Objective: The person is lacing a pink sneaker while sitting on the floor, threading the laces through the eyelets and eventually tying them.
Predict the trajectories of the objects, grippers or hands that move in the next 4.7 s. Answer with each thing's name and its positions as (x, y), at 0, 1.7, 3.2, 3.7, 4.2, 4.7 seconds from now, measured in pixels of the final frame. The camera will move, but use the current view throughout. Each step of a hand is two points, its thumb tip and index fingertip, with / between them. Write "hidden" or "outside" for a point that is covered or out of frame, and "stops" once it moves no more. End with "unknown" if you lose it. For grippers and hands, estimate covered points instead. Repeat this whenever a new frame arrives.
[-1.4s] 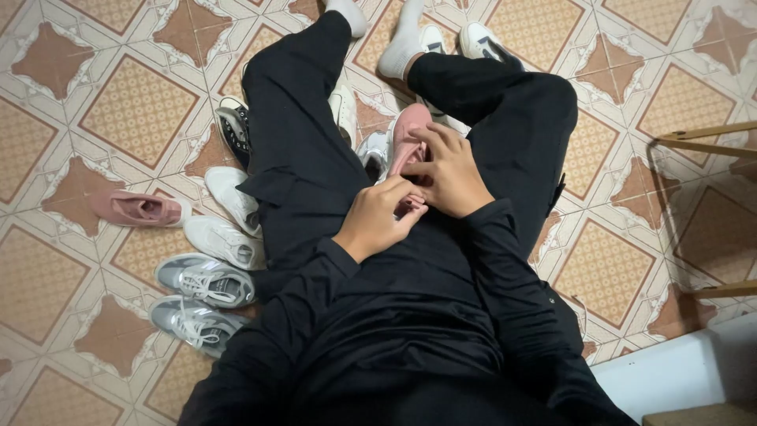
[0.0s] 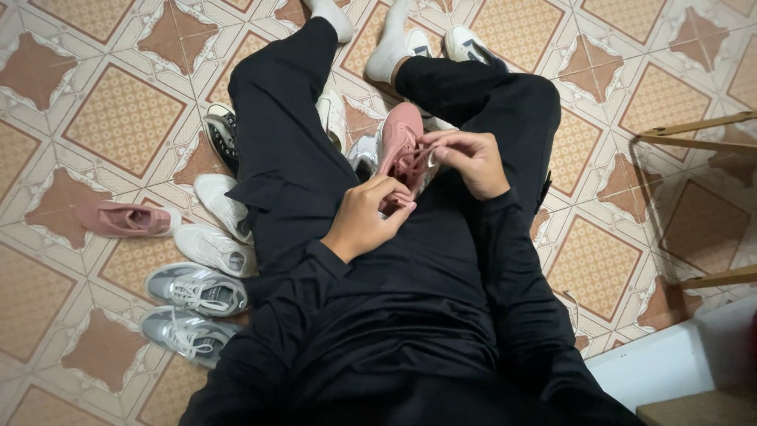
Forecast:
pink sneaker: (402, 154) (466, 197) (434, 190) stops
pink shoelace with blue tag: (419, 154) hidden (415, 239) (414, 253) (429, 265) (483, 264)
left hand: (408, 207)/(408, 200) (409, 305)/(404, 308) (405, 266)/(407, 234) (396, 254)/(393, 248) (407, 269)/(402, 275) (403, 268)/(408, 270)
right hand: (433, 154)/(434, 153) outside (430, 246)/(430, 235) (426, 273)/(422, 253) (441, 284)/(431, 263) (524, 268)/(521, 260)

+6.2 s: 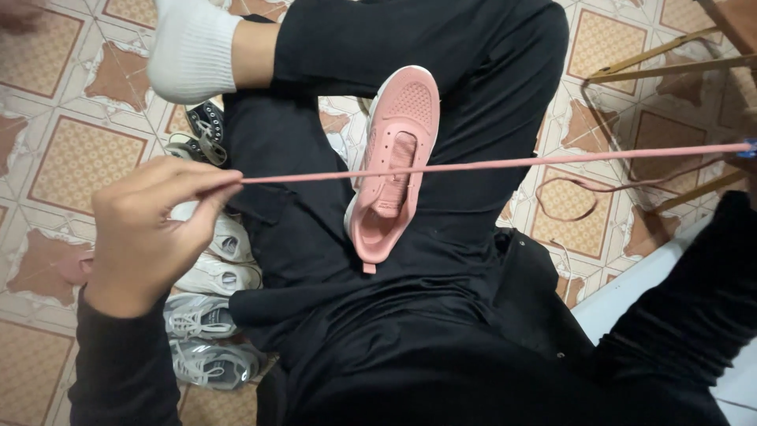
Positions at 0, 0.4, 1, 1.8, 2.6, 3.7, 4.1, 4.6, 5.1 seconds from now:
pink shoelace with blue tag: (568, 159) (518, 153) (474, 157) (454, 156) (375, 157) (417, 172) (406, 147) (397, 146) (424, 166)
left hand: (231, 189)/(234, 174) (224, 176)/(231, 173) (196, 162)/(203, 160) (133, 138)/(141, 158) (191, 158)/(198, 155) (386, 151)/(381, 147) (400, 153)/(385, 147) (387, 153)/(385, 153) (394, 157)/(387, 159)

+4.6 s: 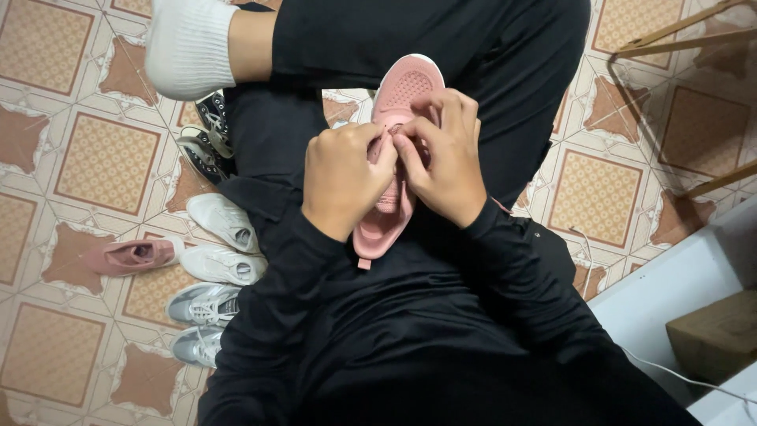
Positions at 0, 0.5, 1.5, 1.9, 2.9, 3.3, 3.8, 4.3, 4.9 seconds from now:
pink sneaker: (396, 156) (401, 157) (400, 152) (400, 151) (397, 158) (397, 157) (400, 149) (410, 153) (405, 143)
pink shoelace with blue tag: (396, 133) (426, 154) (486, 196) (485, 195) (481, 208) (474, 207) (479, 208) hidden hidden
left hand: (385, 140)/(384, 139) (393, 145)/(385, 146) (391, 144)/(389, 136) (389, 145)/(387, 139) (386, 159)/(387, 130) (384, 156)/(389, 130) (386, 161)/(397, 140) (386, 206)/(389, 172) (384, 195)/(384, 163)
right hand: (394, 136)/(402, 140) (403, 146)/(408, 143) (397, 139)/(402, 136) (394, 138)/(399, 135) (394, 136)/(395, 141) (392, 134)/(394, 139) (398, 139)/(403, 139) (404, 176)/(412, 175) (402, 167)/(405, 169)

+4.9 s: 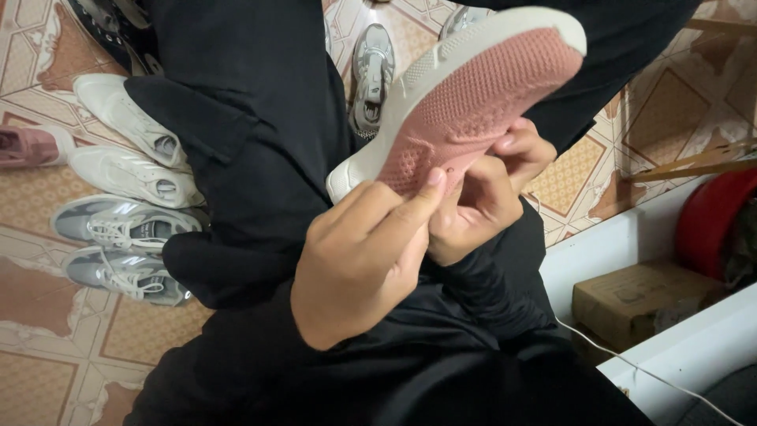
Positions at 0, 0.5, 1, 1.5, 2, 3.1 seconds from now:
pink sneaker: (447, 124) (441, 111) (444, 118) (431, 123) (447, 130) (415, 133)
pink shoelace with blue tag: hidden (508, 215) (523, 220) (537, 222) (552, 232) (455, 96)
left hand: (418, 210)/(444, 176) (445, 158)/(452, 106) (455, 95)/(468, 81) (447, 63)/(435, 49) (467, 75)/(459, 52) outside
right hand: (441, 164)/(446, 168) (445, 106)/(448, 96) (439, 106)/(445, 95) (451, 94)/(456, 86) (463, 95)/(459, 88) (436, 109)/(437, 112)

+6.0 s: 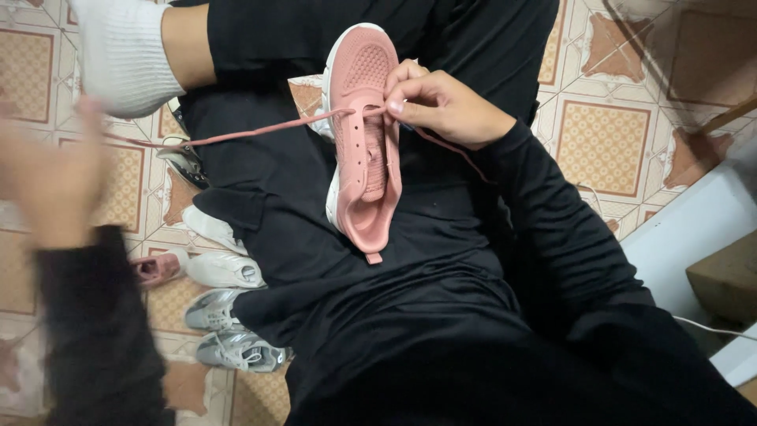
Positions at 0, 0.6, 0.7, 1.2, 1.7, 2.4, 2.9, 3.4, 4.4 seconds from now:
pink shoelace with blue tag: (373, 111) (373, 114) (372, 114) (369, 119) (370, 118) (376, 116) (385, 124) stops
left hand: (126, 100)/(39, 61) (339, 121)/(331, 116) (338, 117)/(332, 115) (318, 106)/(333, 117) (295, 83)/(309, 104) (314, 101)/(305, 89) (384, 138)/(386, 115) (382, 131)/(384, 115) (377, 128)/(383, 111)
right hand: (391, 108)/(391, 124) (394, 111)/(385, 121) (394, 109)/(384, 120) (385, 122)/(381, 135) (384, 124)/(369, 120) (389, 123)/(381, 107) (398, 125)/(393, 107) stops

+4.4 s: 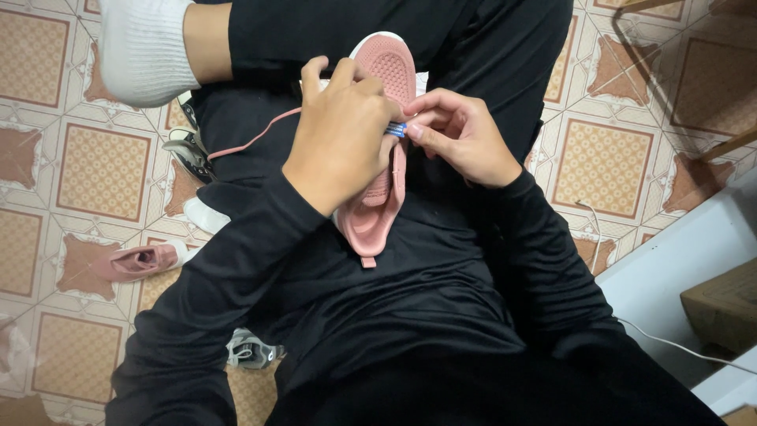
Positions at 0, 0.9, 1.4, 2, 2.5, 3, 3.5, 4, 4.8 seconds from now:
pink shoelace with blue tag: (396, 129) (388, 130) (384, 126) (384, 121) (383, 121) (383, 119) (386, 122) (389, 121) (400, 125)
left hand: (388, 132)/(396, 116) (353, 110)/(352, 116) (345, 100)/(340, 120) (348, 104)/(346, 122) (347, 104)/(347, 121) (346, 101)/(345, 121) (351, 102)/(349, 122) (354, 107)/(344, 126) (393, 123)/(389, 115)
right hand: (412, 133)/(407, 115) (405, 131)/(400, 112) (403, 150)/(398, 114) (403, 133)/(397, 120) (398, 129)/(395, 122) (397, 122)/(399, 123) (397, 125)/(404, 127) (404, 123)/(405, 122) (412, 133)/(410, 127)

